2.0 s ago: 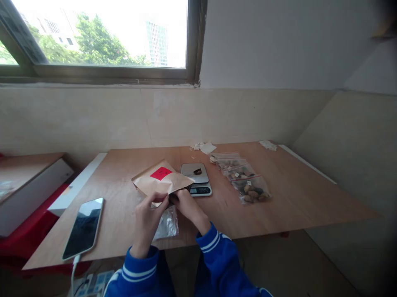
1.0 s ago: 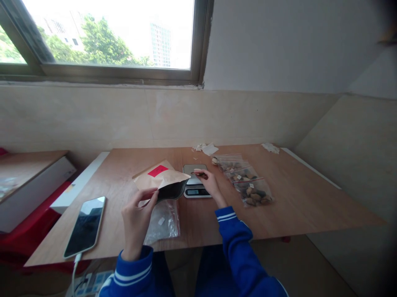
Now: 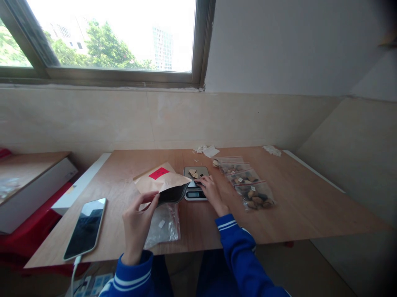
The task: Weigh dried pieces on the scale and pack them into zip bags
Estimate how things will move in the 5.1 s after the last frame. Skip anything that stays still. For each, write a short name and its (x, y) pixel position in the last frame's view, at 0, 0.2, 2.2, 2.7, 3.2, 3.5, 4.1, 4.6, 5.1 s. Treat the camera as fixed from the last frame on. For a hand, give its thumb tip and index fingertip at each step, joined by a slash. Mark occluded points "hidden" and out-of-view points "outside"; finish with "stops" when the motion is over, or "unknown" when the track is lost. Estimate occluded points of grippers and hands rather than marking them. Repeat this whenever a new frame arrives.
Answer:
left hand: (158, 196)/(158, 194) (159, 197)/(158, 194) (163, 204)/(163, 201) (163, 203)/(163, 200) (164, 203)/(164, 200) (165, 203)/(164, 201) (162, 203)/(161, 199) (159, 192)/(158, 188) (154, 192)/(153, 189)
right hand: (199, 184)/(194, 182) (196, 183)/(193, 180) (149, 191)/(151, 182) (146, 196)/(151, 187) (150, 191)/(150, 186) (151, 198)/(149, 192) (166, 199)/(161, 199) (195, 190)/(191, 200) (188, 171)/(187, 176)

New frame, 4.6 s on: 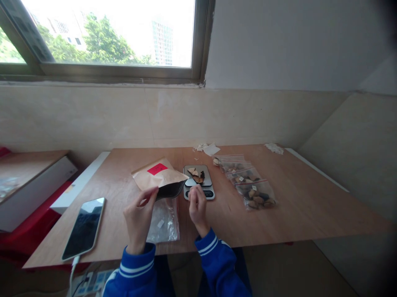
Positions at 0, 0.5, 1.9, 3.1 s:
right hand: (195, 190)/(190, 200) (188, 170)/(187, 175) (207, 172)/(208, 172) (195, 195)/(189, 194)

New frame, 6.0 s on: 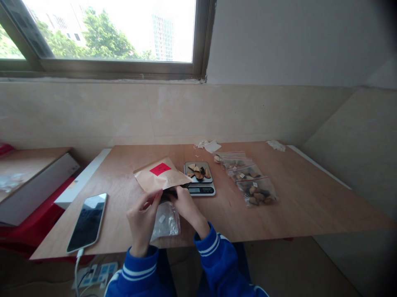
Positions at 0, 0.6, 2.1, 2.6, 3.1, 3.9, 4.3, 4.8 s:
right hand: (169, 194)/(162, 186) (215, 167)/(216, 165) unknown

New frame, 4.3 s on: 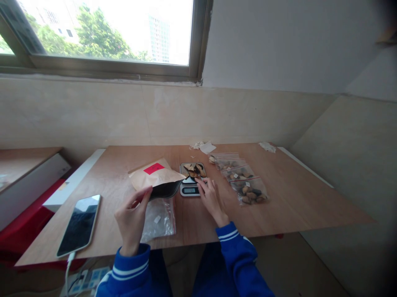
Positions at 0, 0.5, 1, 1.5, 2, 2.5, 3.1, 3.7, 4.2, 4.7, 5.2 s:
brown paper pouch with red label: (157, 177) (156, 177) (156, 178) (157, 179) (157, 177) (155, 176) (154, 177) (155, 166) (156, 158) stops
clear zip bag: (159, 219) (159, 219) (159, 219) (159, 219) (159, 219) (159, 219) (159, 219) (159, 219) (159, 219) (159, 219) (166, 195)
left hand: (151, 192)/(149, 188) (151, 197)/(150, 192) (151, 200)/(152, 197) (155, 201)/(155, 197) (153, 197)/(153, 193) (147, 189)/(146, 186) (145, 188)/(144, 185) (147, 158)/(142, 165) (141, 147)/(133, 143) (168, 191)/(165, 197) (177, 197)/(175, 205)
right hand: (199, 185)/(195, 180) (159, 192)/(152, 194) (137, 185)/(139, 177) (139, 191)/(141, 181) (165, 200)/(157, 192) (195, 190)/(194, 186) (193, 180)/(190, 179) (207, 199)/(199, 199) (209, 199)/(201, 199) (209, 198)/(201, 198) (177, 207)/(175, 204)

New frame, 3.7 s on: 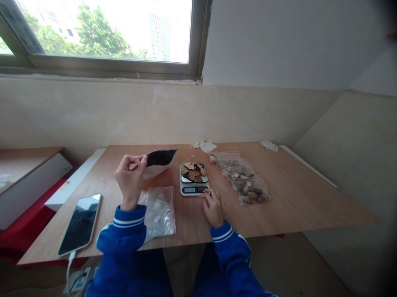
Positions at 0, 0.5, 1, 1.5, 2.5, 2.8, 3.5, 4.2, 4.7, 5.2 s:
brown paper pouch with red label: (155, 165) (155, 158) stops
clear zip bag: (158, 213) (158, 213) (158, 213) (163, 196) (171, 175) (171, 175) (169, 177) stops
bunch of dried brown pieces: (194, 172) (194, 172) (194, 172) (194, 172) (194, 172) (194, 172) (192, 171) (195, 170) (189, 166) (178, 182)
left hand: (146, 158)/(141, 165) (140, 147)/(132, 143) (168, 191)/(165, 196) (177, 196)/(175, 205) (163, 177)/(166, 186) (165, 177)/(167, 188) (162, 178)/(165, 192) stops
right hand: (207, 198)/(199, 198) (209, 198)/(201, 198) (209, 197)/(201, 198) (176, 207)/(175, 204) (202, 176)/(200, 172) (203, 172)/(200, 169) (189, 177)/(191, 167) (194, 173)/(195, 168) (186, 166)/(188, 165) (188, 165)/(186, 165)

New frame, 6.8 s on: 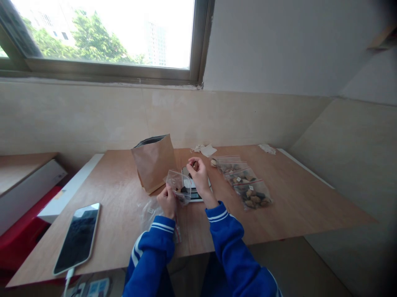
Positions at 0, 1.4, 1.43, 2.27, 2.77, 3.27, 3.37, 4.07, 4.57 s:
clear zip bag: (179, 187) (179, 187) (179, 187) (179, 186) (179, 187) (180, 187) (181, 187) (194, 194) (197, 201)
bunch of dried brown pieces: (181, 190) (178, 186) (178, 186) (178, 186) (177, 186) (178, 188) (179, 188) (194, 199) (198, 205)
left hand: (168, 184)/(173, 197) (167, 184)/(172, 198) (167, 184)/(172, 198) (167, 184)/(173, 197) (168, 184)/(174, 197) (167, 185)/(175, 198) (168, 185)/(175, 200) (177, 184)/(179, 183) (183, 186)/(186, 189)
right hand: (188, 165)/(189, 162) (185, 167)/(182, 164) (183, 167)/(181, 164) (203, 173)/(199, 169) (186, 168)/(182, 162) (184, 192)/(188, 175) (181, 199)/(191, 176) (209, 184)/(201, 183) (214, 188)/(207, 190)

